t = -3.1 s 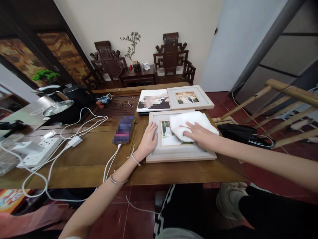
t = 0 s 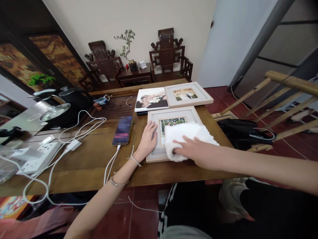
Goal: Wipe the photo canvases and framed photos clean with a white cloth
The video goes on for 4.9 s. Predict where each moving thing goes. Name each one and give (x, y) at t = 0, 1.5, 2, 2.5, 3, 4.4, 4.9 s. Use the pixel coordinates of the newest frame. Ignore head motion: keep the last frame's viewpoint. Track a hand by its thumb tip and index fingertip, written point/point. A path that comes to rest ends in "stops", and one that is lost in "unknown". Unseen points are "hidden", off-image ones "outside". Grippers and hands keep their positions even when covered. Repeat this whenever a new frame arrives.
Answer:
white cloth: (189, 140) (198, 135) (177, 136) (214, 133) hidden (204, 118) (197, 128)
left hand: (156, 132)/(159, 125) (156, 132)/(159, 125) (155, 133)/(159, 125) (156, 132)/(159, 127) (157, 132)/(160, 126) (158, 133)/(160, 125) (161, 135)/(159, 124)
right hand: (199, 152)/(175, 155) (192, 151)/(190, 153) (172, 154)/(172, 158) (199, 151)/(196, 153) unknown

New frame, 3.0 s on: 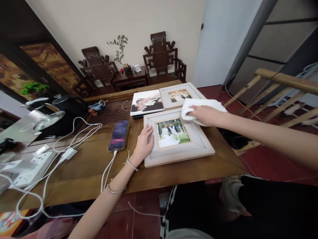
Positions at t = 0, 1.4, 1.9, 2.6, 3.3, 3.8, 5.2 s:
white cloth: hidden (199, 118) (192, 128) (182, 111) (192, 135) (181, 106) (180, 112)

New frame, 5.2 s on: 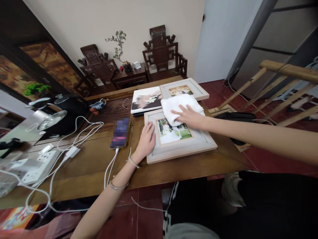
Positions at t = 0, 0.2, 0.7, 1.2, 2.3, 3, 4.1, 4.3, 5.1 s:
white cloth: (181, 108) (187, 121) (183, 147) (166, 120) (206, 134) (185, 139) (156, 106) (161, 106) (219, 129)
left hand: (155, 133)/(156, 124) (155, 133)/(156, 124) (155, 132)/(156, 124) (153, 129)/(151, 118) (155, 131)/(156, 125) stops
right hand: (187, 118)/(174, 120) (191, 133)/(177, 134) (194, 169)/(175, 164) (165, 133)/(158, 134) (202, 155)/(191, 154) (185, 158)/(177, 159) (157, 118)/(153, 120) (161, 117)/(157, 120) (211, 144)/(207, 147)

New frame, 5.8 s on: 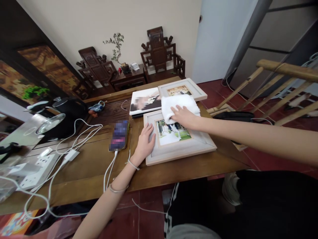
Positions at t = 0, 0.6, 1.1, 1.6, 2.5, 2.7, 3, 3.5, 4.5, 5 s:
white cloth: (179, 108) (190, 141) (173, 106) (183, 131) (165, 114) (168, 129) (211, 130) (200, 105) (201, 107) (207, 138)
left hand: (154, 134)/(156, 126) (155, 134)/(155, 126) (155, 134)/(156, 126) (155, 134)/(155, 126) (151, 129)/(151, 121) (150, 129)/(151, 121) (155, 133)/(155, 126) stops
right hand: (179, 116)/(172, 117) (199, 157)/(190, 163) (182, 116)/(166, 117) (189, 141)/(176, 147) (160, 129)/(156, 130) (170, 145)/(162, 147) (201, 149)/(194, 151) (197, 112)/(189, 115) (196, 117)/(193, 121) (206, 147)/(198, 152)

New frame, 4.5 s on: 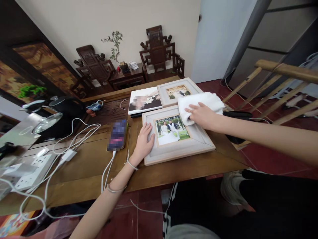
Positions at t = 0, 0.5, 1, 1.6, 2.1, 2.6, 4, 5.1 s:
white cloth: (200, 107) (206, 137) (177, 110) (188, 143) (174, 106) (184, 133) (180, 150) (170, 138)
right hand: (195, 117)/(192, 120) (205, 147)/(197, 152) (180, 118)/(170, 119) (199, 164)/(179, 161) (181, 114)/(166, 115) (193, 144)/(178, 149) (190, 167)/(175, 169) (173, 153)/(164, 155)

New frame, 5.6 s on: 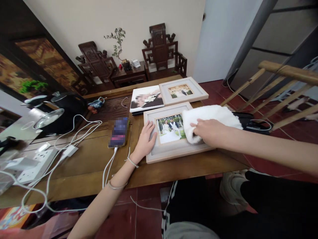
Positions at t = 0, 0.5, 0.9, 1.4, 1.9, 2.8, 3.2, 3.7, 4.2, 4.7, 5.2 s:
white cloth: (210, 122) (164, 104) (169, 104) (208, 115) (202, 116) (208, 139) (168, 142) (179, 95) (195, 124) (185, 120) (182, 113)
left hand: (157, 133)/(157, 125) (157, 132)/(158, 125) (157, 133)/(157, 125) (156, 133)/(155, 123) (157, 133)/(156, 124) (157, 132)/(156, 123) (148, 126)/(151, 119) (155, 130)/(155, 121) (154, 132)/(156, 122) (155, 133)/(156, 124) unknown
right hand: (204, 133)/(197, 138) (165, 116)/(156, 115) (168, 114)/(163, 116) (204, 126)/(199, 129) (203, 125)/(193, 128) (200, 154)/(196, 157) (160, 159)/(159, 159) (179, 106)/(168, 107) (197, 138)/(186, 139) (191, 131)/(176, 132) (185, 125)/(174, 124)

